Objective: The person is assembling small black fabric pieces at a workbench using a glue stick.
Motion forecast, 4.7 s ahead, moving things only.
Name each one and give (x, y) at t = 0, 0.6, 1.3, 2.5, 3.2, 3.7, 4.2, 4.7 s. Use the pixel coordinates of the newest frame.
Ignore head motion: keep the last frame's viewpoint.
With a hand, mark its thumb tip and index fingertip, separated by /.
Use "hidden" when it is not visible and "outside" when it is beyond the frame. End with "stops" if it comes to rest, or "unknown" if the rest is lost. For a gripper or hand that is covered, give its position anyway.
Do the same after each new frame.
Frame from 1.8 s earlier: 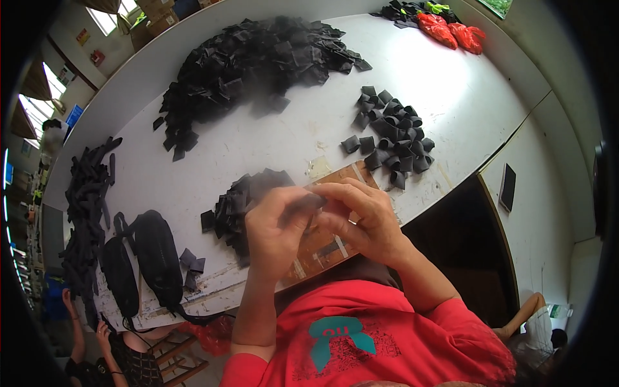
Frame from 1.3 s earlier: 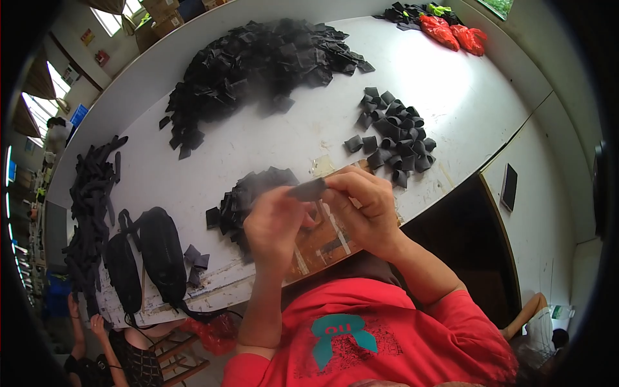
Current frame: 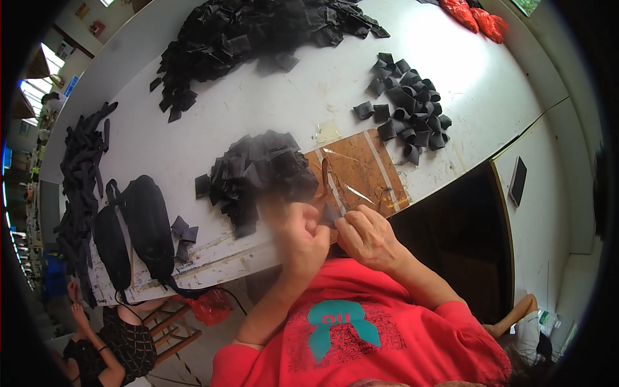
small black fabric piece: hidden hidden (336, 234) (322, 237) (326, 228) (328, 220) (328, 224) (331, 219)
left hand: (316, 223)/(314, 213) (293, 196)/(286, 195) (313, 235)/(318, 229) (316, 231)/(315, 229) (319, 223)/(319, 220) (319, 215)/(319, 213) (322, 216)/(320, 216) (323, 222)/(320, 212)
right hand: (345, 231)/(346, 224) (391, 131)/(392, 124) (335, 221)/(327, 211) (325, 235)/(324, 228) (323, 238)/(327, 220) (332, 222)/(333, 213) (332, 225)/(336, 218) (343, 217)/(340, 218)

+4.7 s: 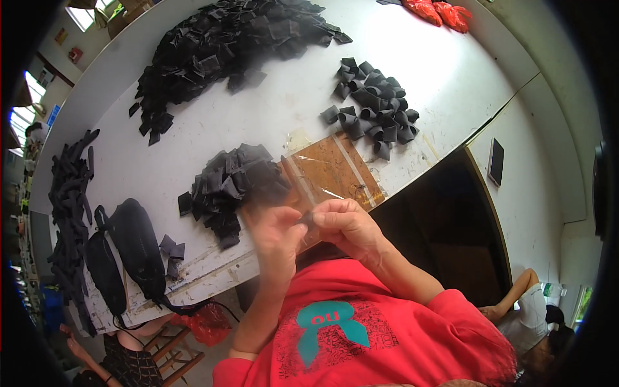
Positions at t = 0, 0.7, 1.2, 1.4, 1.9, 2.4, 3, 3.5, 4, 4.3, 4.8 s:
small black fabric piece: (308, 221) (289, 176) (286, 169) (280, 175) (280, 181) (286, 160) (280, 167) (319, 92) stops
small black fabric piece: hidden hidden hidden hidden hidden hidden hidden hidden (288, 215) (315, 184) (300, 163)
left hand: (300, 224)/(296, 214) (270, 163)/(275, 153) (287, 168)/(277, 144) (264, 167)/(259, 159) (260, 179)/(256, 174) (282, 166)/(275, 161) (276, 172)/(270, 165) (275, 205)/(273, 194) (267, 213)/(277, 208) (268, 215)/(280, 208) (268, 204)/(271, 190)
right hand: (318, 216)/(315, 217) (285, 144)/(292, 168) (315, 182)/(313, 134) (284, 195)/(291, 154) (300, 186)/(299, 175) (293, 172)/(295, 157) (286, 171)/(290, 158) (357, 146)/(360, 143) (298, 231)/(300, 208) (312, 195)/(314, 181) (308, 171)/(305, 152)

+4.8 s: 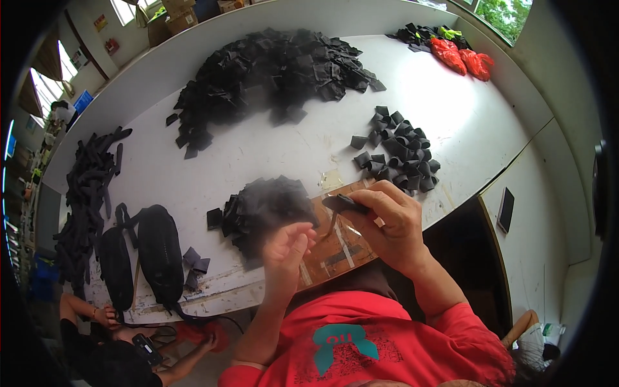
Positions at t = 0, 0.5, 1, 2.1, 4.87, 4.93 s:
small black fabric piece: (343, 204) (335, 207) (337, 213) (319, 207) hidden hidden
left hand: (306, 235)/(309, 223) (325, 204)/(331, 195) (328, 207)/(337, 199) (294, 206)/(303, 198) unknown
right hand: (349, 211)/(350, 196) (336, 219)/(344, 204) (335, 219)/(339, 206) (336, 218)/(339, 207) (372, 199)/(375, 197) (372, 198)/(375, 197)

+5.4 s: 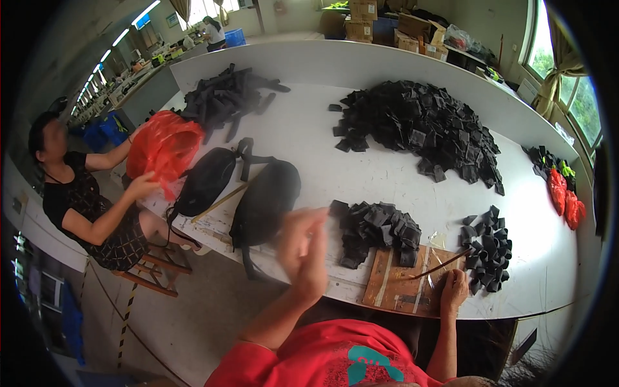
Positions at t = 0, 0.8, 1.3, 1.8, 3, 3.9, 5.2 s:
small black fabric piece: (339, 209) (339, 209) (339, 209) (322, 205) (416, 309) (426, 315) (439, 281)
wooden board with upright stick: (411, 281) (414, 283) (411, 283) (410, 283) (430, 278) stops
left hand: (324, 244)/(326, 224) (422, 260)/(427, 235) (407, 256)/(410, 234) (320, 201)/(312, 198) (419, 309)/(420, 294) (418, 309)/(419, 306) (428, 274)/(434, 255)
right hand: (452, 272)/(454, 272) (451, 275)/(452, 275) (452, 276)/(453, 274) (450, 276)/(452, 275) (429, 300)/(427, 291) (436, 296)/(434, 297) (450, 270)/(437, 280)

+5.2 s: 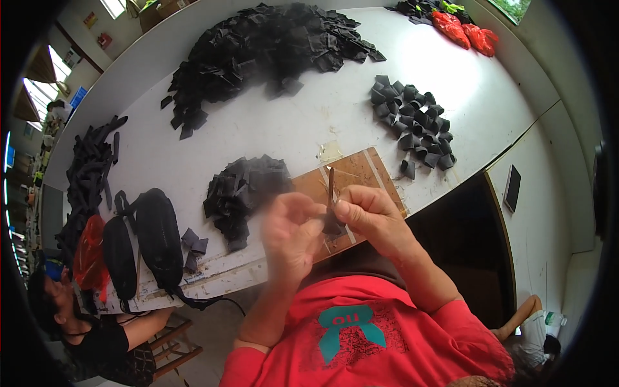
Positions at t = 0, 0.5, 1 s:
small black fabric piece: (333, 222) (330, 186) (329, 182)
left hand: (314, 221)/(305, 196) (309, 179)/(309, 163) (320, 176)/(315, 153)
right hand: (336, 201)/(334, 217) (332, 160)/(336, 185) (340, 167)/(341, 165)

